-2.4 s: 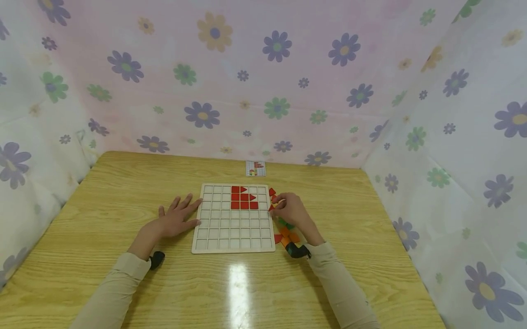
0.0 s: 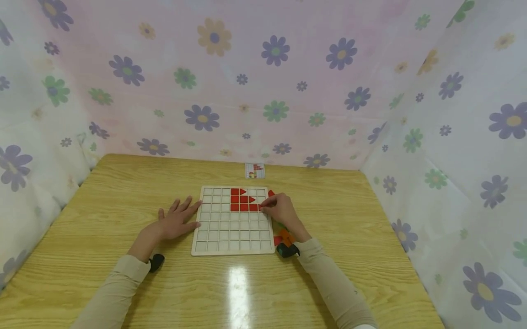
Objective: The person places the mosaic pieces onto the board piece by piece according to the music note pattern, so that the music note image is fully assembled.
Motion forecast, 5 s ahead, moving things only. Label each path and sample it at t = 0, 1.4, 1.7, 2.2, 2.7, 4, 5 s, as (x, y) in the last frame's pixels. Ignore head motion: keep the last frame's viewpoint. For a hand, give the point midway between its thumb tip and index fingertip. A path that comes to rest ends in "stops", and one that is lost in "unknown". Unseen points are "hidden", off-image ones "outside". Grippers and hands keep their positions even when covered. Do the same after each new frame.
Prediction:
orange square mosaic piece: (284, 234) (284, 234) (284, 234) (284, 234) (282, 234) (281, 234) (251, 228)
right hand: (265, 209) (270, 203) (281, 204) (292, 233) (290, 234) (287, 236) (256, 228)

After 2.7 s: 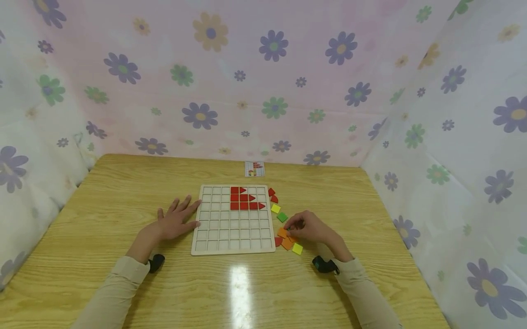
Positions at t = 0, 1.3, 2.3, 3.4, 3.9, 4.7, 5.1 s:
orange square mosaic piece: (282, 233) (282, 233) (251, 227) (236, 215) stops
right hand: (291, 233) (288, 235) (256, 227) (242, 213) stops

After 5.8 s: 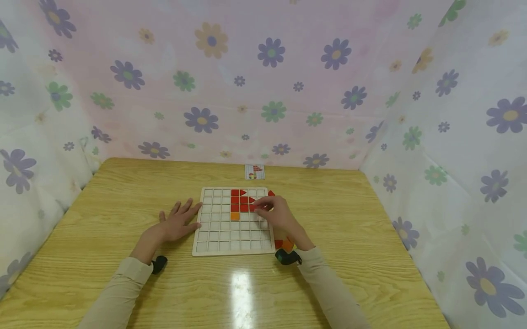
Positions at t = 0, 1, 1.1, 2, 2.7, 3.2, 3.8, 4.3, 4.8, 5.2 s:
green square mosaic piece: (282, 218) (282, 218) (282, 218) (281, 217) (270, 218) (251, 224) (238, 225) stops
right hand: (259, 209) (286, 220) (286, 220) (288, 217) (277, 216) (258, 223) (244, 223) (240, 223) stops

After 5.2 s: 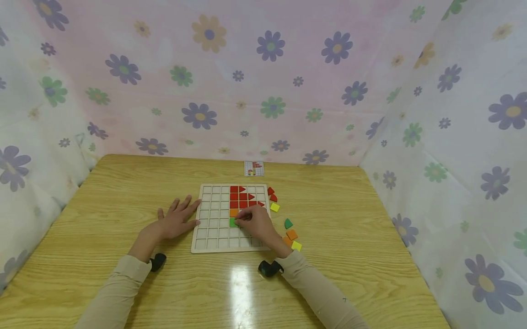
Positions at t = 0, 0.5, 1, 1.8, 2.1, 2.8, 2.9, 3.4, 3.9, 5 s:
orange square mosaic piece: (291, 235) (291, 235) (291, 235) (291, 235) (291, 235) (291, 234) (291, 234) (286, 234) (284, 231) (243, 236)
right hand: (239, 222) (239, 223) (241, 227) (258, 220) (279, 216) (299, 234) (298, 235) (295, 236) (293, 231) (248, 235)

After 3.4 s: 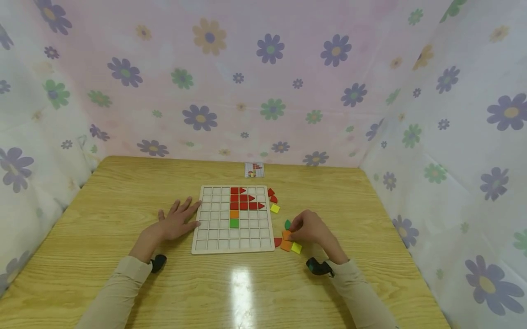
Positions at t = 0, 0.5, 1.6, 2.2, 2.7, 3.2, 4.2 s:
orange square mosaic piece: (287, 235) (284, 232) (244, 236) (236, 234) stops
right hand: (295, 237) (293, 232) (249, 236) (241, 232) stops

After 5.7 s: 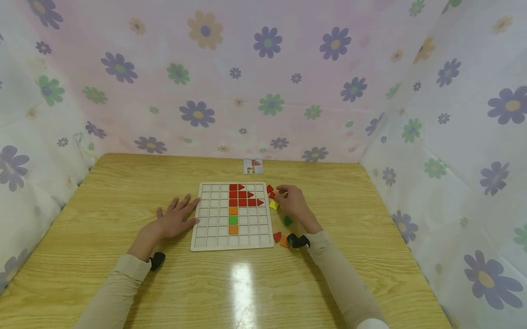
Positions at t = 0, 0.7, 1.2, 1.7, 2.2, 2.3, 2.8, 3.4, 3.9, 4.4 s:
red rounded wedge mosaic piece: (273, 196) (272, 196) (272, 199) (267, 201) (248, 227) (245, 231) (236, 238) (232, 240) stops
right hand: (280, 193) (275, 197) (276, 198) (271, 200) (253, 227) (250, 232) (242, 239) (237, 241) stops

